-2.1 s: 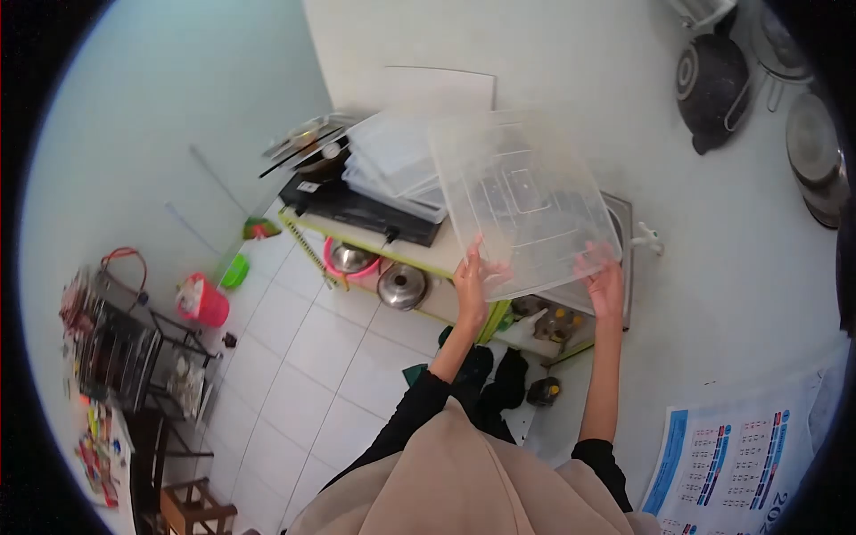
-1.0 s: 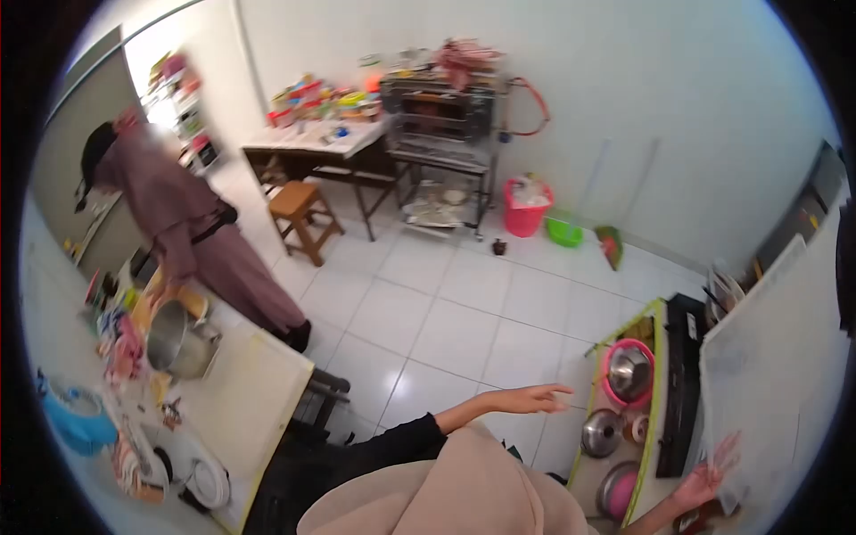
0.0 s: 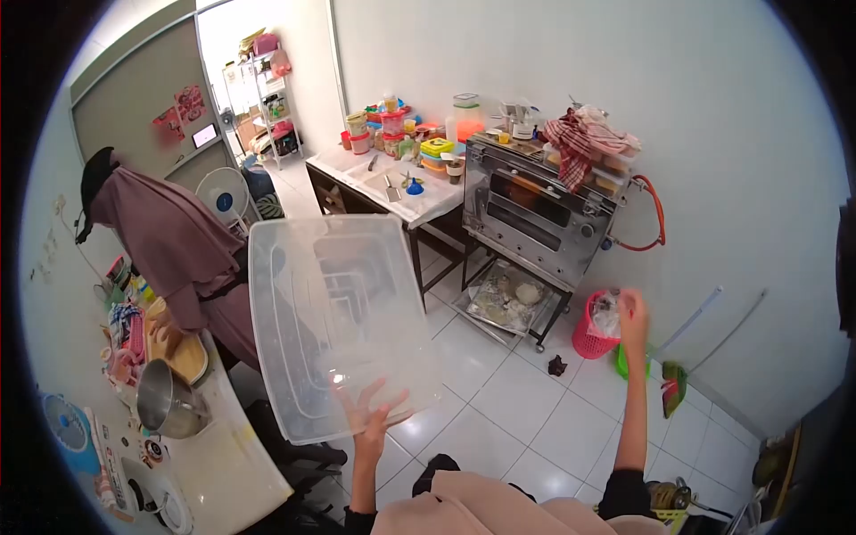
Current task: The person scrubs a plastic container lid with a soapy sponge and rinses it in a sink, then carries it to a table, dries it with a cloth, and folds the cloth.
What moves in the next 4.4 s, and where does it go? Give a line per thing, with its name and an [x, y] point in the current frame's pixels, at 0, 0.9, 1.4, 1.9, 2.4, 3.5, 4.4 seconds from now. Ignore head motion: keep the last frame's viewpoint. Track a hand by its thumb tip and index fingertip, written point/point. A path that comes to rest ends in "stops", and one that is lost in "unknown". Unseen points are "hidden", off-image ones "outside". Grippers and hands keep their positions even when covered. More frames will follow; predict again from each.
clear plastic container lid: [341, 321] [355, 197] [347, 198] [307, 195] [288, 171] [344, 166] [349, 153]
red checkered cloth: [582, 142] [566, 116] [496, 80] [382, 162] [390, 144] [345, 166] [329, 154]
left hand: [387, 407]/[333, 379] [363, 230]/[336, 225] [364, 223]/[339, 223] [327, 217]/[303, 216] [290, 192]/[278, 188] [333, 188]/[339, 182] [333, 185]/[337, 175]
right hand: [622, 302]/[623, 293] [570, 90]/[577, 99] [480, 96]/[484, 99] [388, 130]/[392, 138] [403, 122]/[415, 115] [330, 176]/[335, 173] [321, 158]/[325, 153]

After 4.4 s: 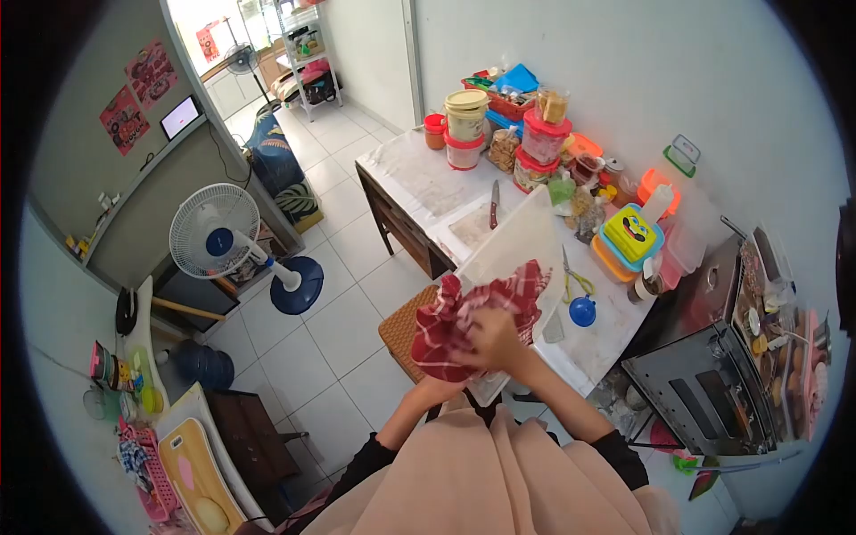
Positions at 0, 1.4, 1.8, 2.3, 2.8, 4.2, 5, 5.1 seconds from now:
clear plastic container lid: [506, 274] [492, 331] [494, 295] [468, 287] [452, 285] [447, 248] [479, 248] [475, 248]
red checkered cloth: [475, 318] [527, 299] [513, 282] [504, 337] [494, 327] [556, 249] [567, 291] [571, 279]
left hand: [473, 377]/[479, 344] [482, 396]/[489, 342] [493, 365]/[495, 340] [449, 344]/[468, 326] [425, 344]/[431, 319] [369, 325]/[388, 291] [383, 317]/[410, 307] [378, 318]/[408, 308]
right hand: [457, 345]/[466, 324] [520, 272]/[525, 266] [506, 272]/[513, 252] [490, 379]/[487, 365] [478, 376]/[484, 370] [545, 268]/[563, 263] [568, 272]/[569, 263] [568, 270]/[568, 256]

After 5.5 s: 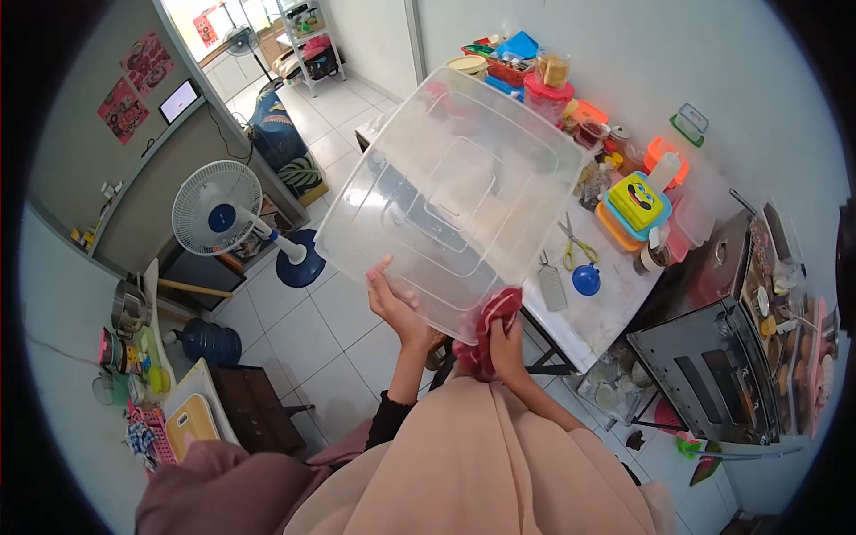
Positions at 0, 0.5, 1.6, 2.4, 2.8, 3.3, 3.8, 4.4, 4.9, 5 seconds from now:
clear plastic container lid: [452, 203] [458, 193] [459, 181] [507, 287] [497, 251] [505, 276] [500, 280] [480, 249] [507, 248] [508, 249]
red checkered cloth: [487, 334] [572, 247] [575, 240] [585, 263] [599, 293] [630, 304] [593, 338] [528, 363] [568, 326] [561, 327]
left hand: [365, 276]/[390, 262] [343, 276]/[381, 264] [476, 284]/[488, 296] [519, 233]/[510, 231] [430, 177]/[421, 182] [433, 197]/[435, 206] [422, 210]/[426, 221] [395, 212]/[405, 229] [422, 228]/[426, 233] [436, 231]/[425, 226]
right hand: [498, 309]/[496, 300] [573, 233]/[574, 224] [567, 238]/[577, 227] [581, 289]/[604, 263] [596, 307]/[614, 292] [637, 308]/[650, 300] [575, 339]/[606, 302] [535, 359]/[543, 340] [574, 287]/[580, 272] [569, 291]/[575, 275]

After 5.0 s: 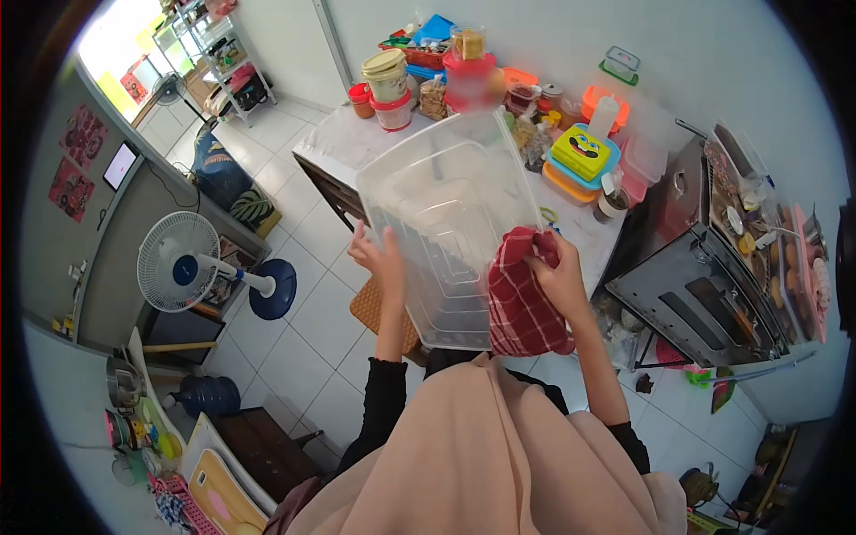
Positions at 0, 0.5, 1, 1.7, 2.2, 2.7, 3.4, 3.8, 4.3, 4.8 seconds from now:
clear plastic container lid: [452, 230] [462, 223] [533, 305] [584, 249] [582, 256] [573, 260] [578, 263] [540, 254] [573, 277] [576, 275]
red checkered cloth: [526, 294] [516, 306] [578, 352] [731, 315] [735, 367] [724, 247] [555, 259] [520, 255] [551, 258] [543, 255]
left hand: [381, 230]/[370, 228] [490, 274]/[492, 278] [504, 275]/[514, 259] [510, 216]/[502, 215] [509, 230]/[500, 229] [512, 232]/[503, 229] [515, 214]/[510, 217] [439, 215]/[419, 199] [510, 229]/[510, 219] [511, 214]/[506, 208]
right hand: [524, 257]/[526, 239] [522, 277]/[531, 256] [580, 346]/[587, 321] [752, 384]/[777, 346] [763, 371]/[776, 360] [701, 185]/[698, 146] [582, 232]/[591, 249] [583, 227]/[591, 242] [636, 247]/[637, 242] [578, 251]/[581, 234]

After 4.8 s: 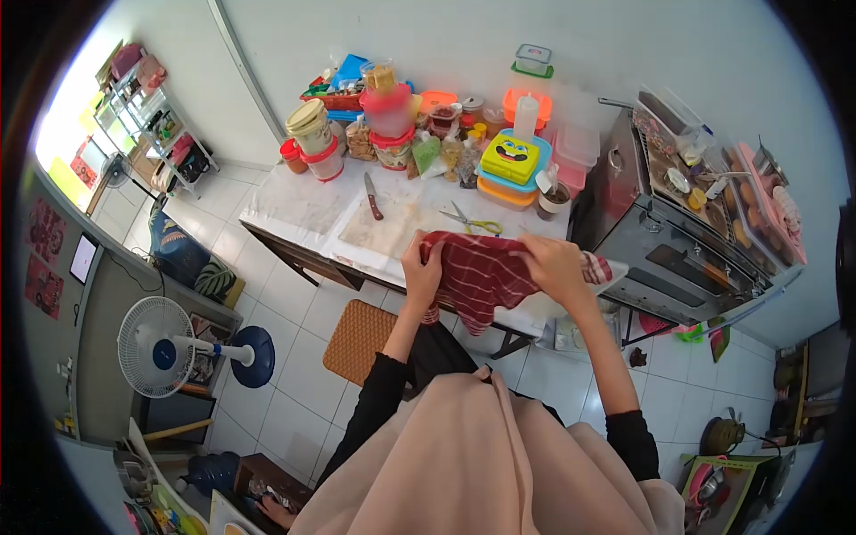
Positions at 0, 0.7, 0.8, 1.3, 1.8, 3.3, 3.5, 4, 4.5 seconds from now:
clear plastic container lid: [522, 284] [531, 305] [541, 293] [531, 273] [528, 272] [541, 266] [532, 272] [541, 270] hidden
red checkered cloth: [484, 273] [533, 282] [550, 261] [540, 250] [530, 249] [550, 235] [512, 237] [509, 242] [536, 246]
left hand: [444, 241]/[438, 237] [512, 252]/[512, 235] [523, 235]/[522, 218] [518, 220]/[501, 199] [532, 226]/[520, 205] [479, 209]/[466, 200] [483, 219]/[468, 213] [505, 233]/[507, 198] [502, 227]/[485, 211]
right hand: [517, 261]/[517, 244] [598, 251]/[603, 237] [618, 239]/[624, 223] [621, 249]/[625, 238] [585, 228]/[583, 216] [607, 197]/[607, 191] [543, 224]/[545, 193] [541, 224]/[535, 206] [597, 254]/[600, 226]

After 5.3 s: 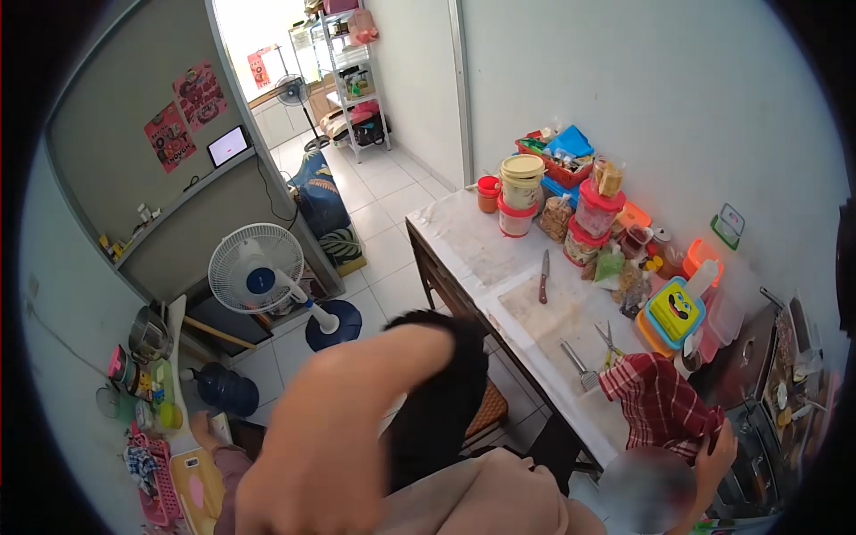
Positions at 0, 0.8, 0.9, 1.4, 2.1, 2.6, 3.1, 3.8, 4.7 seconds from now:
clear plastic container lid: hidden hidden hidden [603, 393] [588, 380] stops
red checkered cloth: [662, 405] [663, 403] [664, 409] [675, 422] [680, 447] [712, 405] [644, 385] [615, 404] [629, 394]
left hand: [276, 517]/[286, 518] [627, 395]/[641, 354] [631, 401]/[639, 368] [648, 393]/[673, 373] [662, 398]/[674, 392] [680, 327]/[686, 330] [667, 317]/[668, 312] [595, 326]/[595, 324] [567, 351]/[568, 344]
right hand: [709, 438]/[725, 419] [706, 444]/[722, 428] [705, 453]/[723, 438] [690, 463]/[716, 441] [706, 466]/[726, 459] [765, 422]/[791, 421] [671, 416]/[678, 404] [603, 369]/[604, 364] [588, 359]/[588, 351]

